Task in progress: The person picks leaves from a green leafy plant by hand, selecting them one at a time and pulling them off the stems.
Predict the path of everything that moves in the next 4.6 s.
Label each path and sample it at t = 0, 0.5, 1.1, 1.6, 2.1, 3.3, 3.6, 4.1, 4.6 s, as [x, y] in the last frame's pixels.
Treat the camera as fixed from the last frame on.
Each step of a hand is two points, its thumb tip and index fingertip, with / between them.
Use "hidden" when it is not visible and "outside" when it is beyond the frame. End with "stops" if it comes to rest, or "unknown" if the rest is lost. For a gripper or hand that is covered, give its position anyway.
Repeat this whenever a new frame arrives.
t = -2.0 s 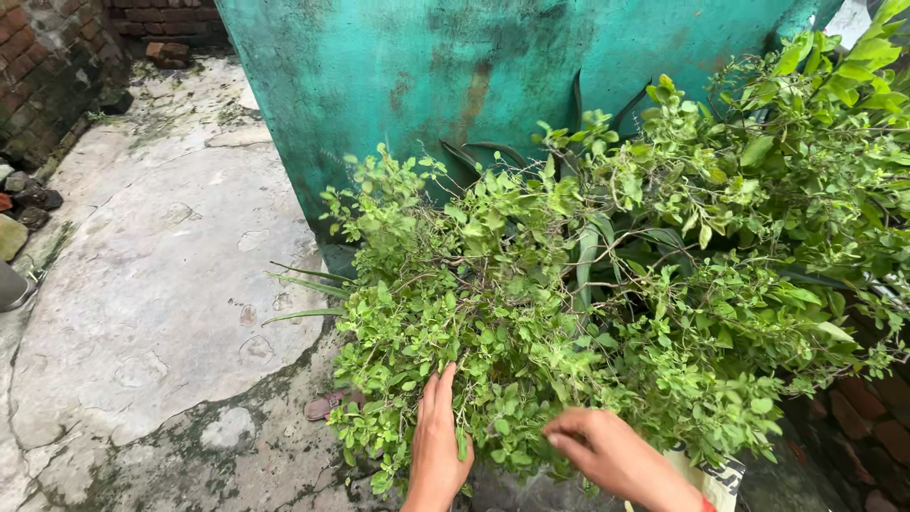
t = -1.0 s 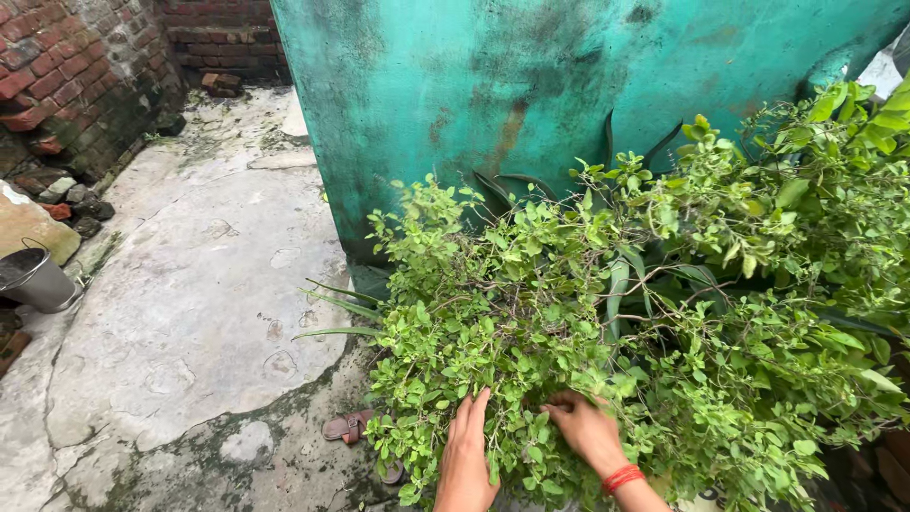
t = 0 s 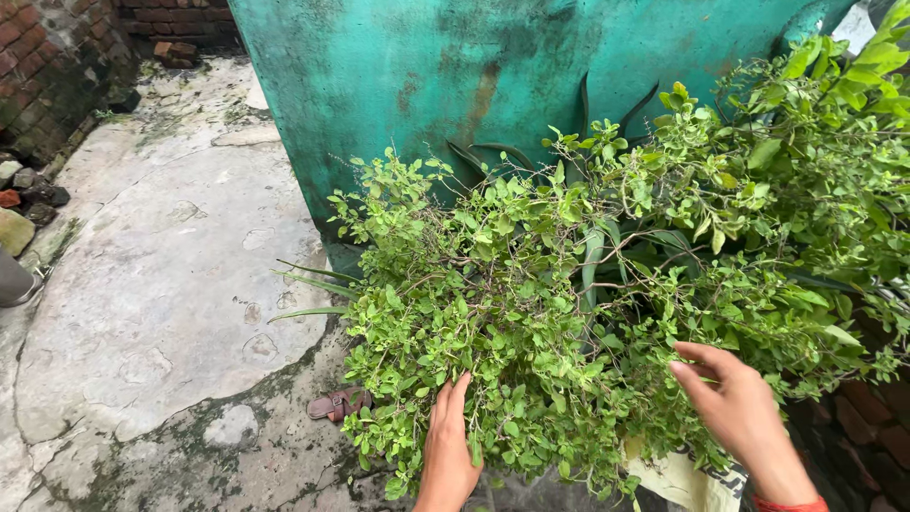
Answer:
left hand: [469, 450]/[463, 371] [525, 458]/[516, 402] [473, 417]/[461, 380] [478, 445]/[446, 385] [445, 446]/[441, 399] [435, 436]/[446, 418] [432, 439]/[442, 416] stops
right hand: [669, 369]/[674, 346] [504, 394]/[493, 367] [602, 377]/[580, 361] [678, 378]/[674, 359] [633, 365]/[619, 351] [475, 404]/[482, 394] [453, 399]/[461, 387] [465, 388]/[466, 383] [459, 387]/[463, 383]

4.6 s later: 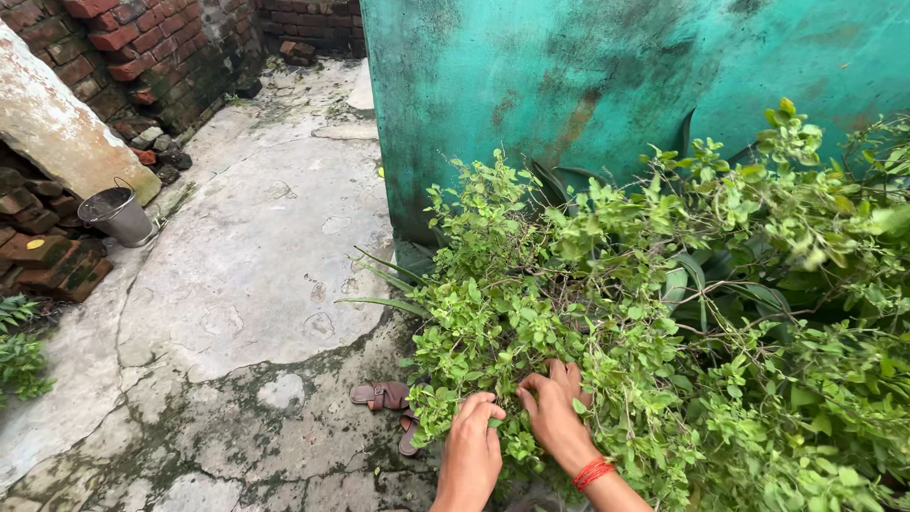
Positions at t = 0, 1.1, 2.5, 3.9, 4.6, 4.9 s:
left hand: [488, 433]/[496, 417] [494, 438]/[497, 419] [530, 478]/[526, 444] [510, 421]/[508, 415] [513, 424]/[513, 418] [514, 424]/[513, 420]
right hand: [521, 394]/[524, 391] [556, 404]/[556, 391] [519, 376]/[513, 372] [508, 395]/[509, 390] [510, 389]/[502, 379] [507, 391]/[506, 389]

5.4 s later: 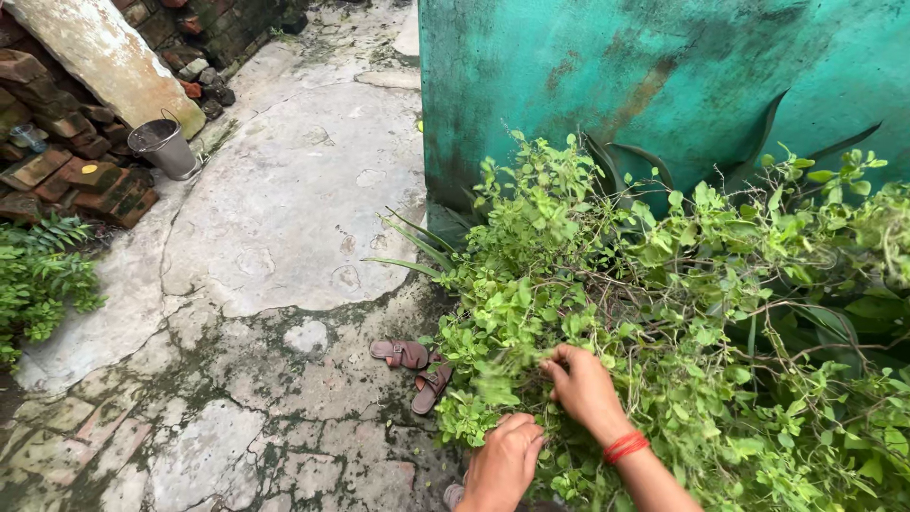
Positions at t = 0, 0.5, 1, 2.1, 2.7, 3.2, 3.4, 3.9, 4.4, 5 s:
small leafy sprig: [543, 370] [582, 419] hidden hidden hidden hidden hidden hidden hidden hidden
left hand: [539, 439]/[537, 436] [528, 437]/[528, 425] [522, 450]/[527, 426] [494, 432]/[471, 403] [515, 438]/[508, 439] [520, 440]/[513, 439] [521, 435]/[517, 436] [538, 421]/[519, 406] [538, 427]/[519, 416] [529, 434]/[517, 419]
right hand: [544, 367]/[545, 370] [587, 404]/[569, 404] [705, 301]/[688, 281] [526, 408]/[529, 403] [533, 374]/[537, 375] [546, 365]/[547, 370] [543, 366]/[545, 371] [532, 387]/[533, 389] [531, 404]/[531, 393] [541, 367]/[548, 358]

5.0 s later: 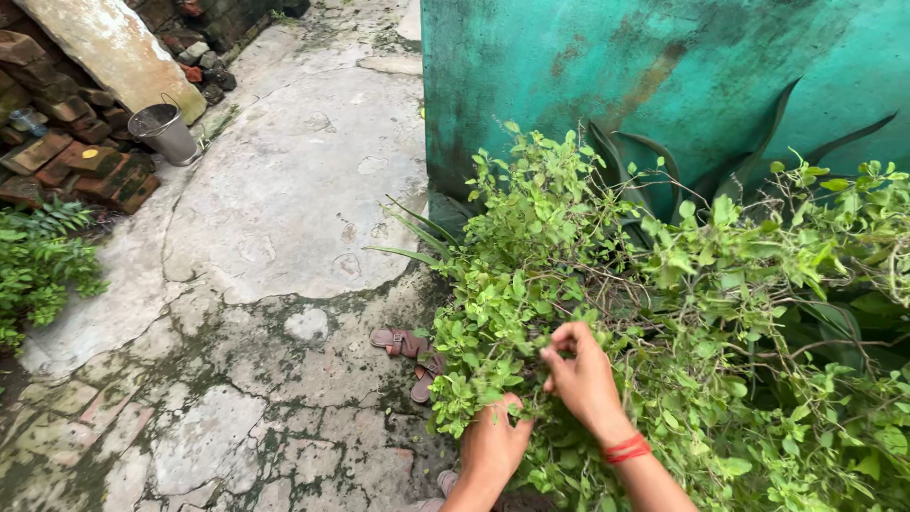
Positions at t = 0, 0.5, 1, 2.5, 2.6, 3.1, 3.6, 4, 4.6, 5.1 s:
left hand: [531, 423]/[519, 407] [526, 419]/[512, 403] [530, 421]/[515, 402] [517, 395]/[502, 374] [525, 393]/[503, 373] [582, 424]/[558, 379] [594, 384]/[581, 365] [607, 440]/[588, 387] [610, 445]/[600, 409] [582, 417]/[567, 389]
right hand: [544, 357]/[552, 347] [528, 364]/[524, 360] [540, 371]/[547, 371] [566, 362]/[569, 333] [573, 369]/[577, 343] [584, 417]/[576, 391] [599, 424]/[587, 404] [574, 367]/[568, 350] [569, 382]/[568, 381] [574, 358]/[578, 357]

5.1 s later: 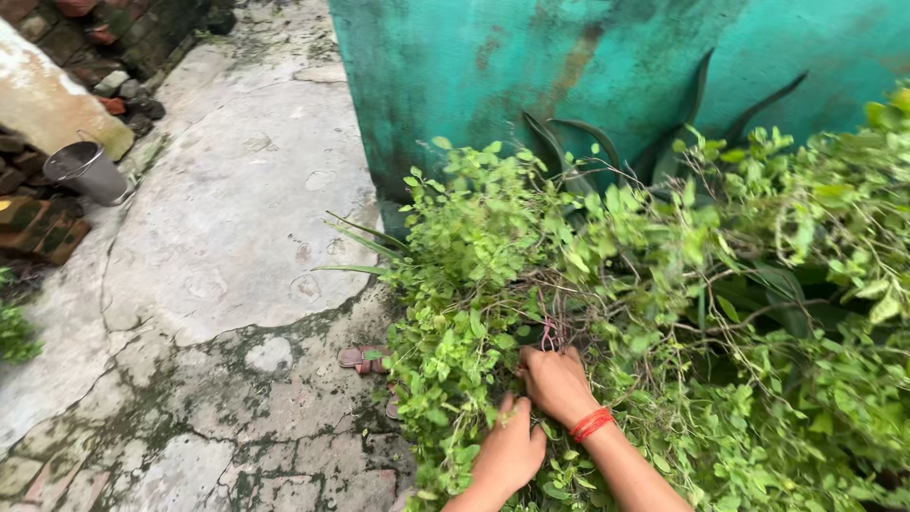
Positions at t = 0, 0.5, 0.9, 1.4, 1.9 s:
left hand: [537, 432]/[522, 403] [512, 414]/[511, 398] [508, 408]/[511, 406] [494, 410]/[501, 415] [501, 407]/[515, 382]
right hand: [524, 369]/[528, 368] [527, 372]/[530, 368] [539, 361]/[540, 360] [576, 341]/[564, 336] [545, 359]/[548, 358]

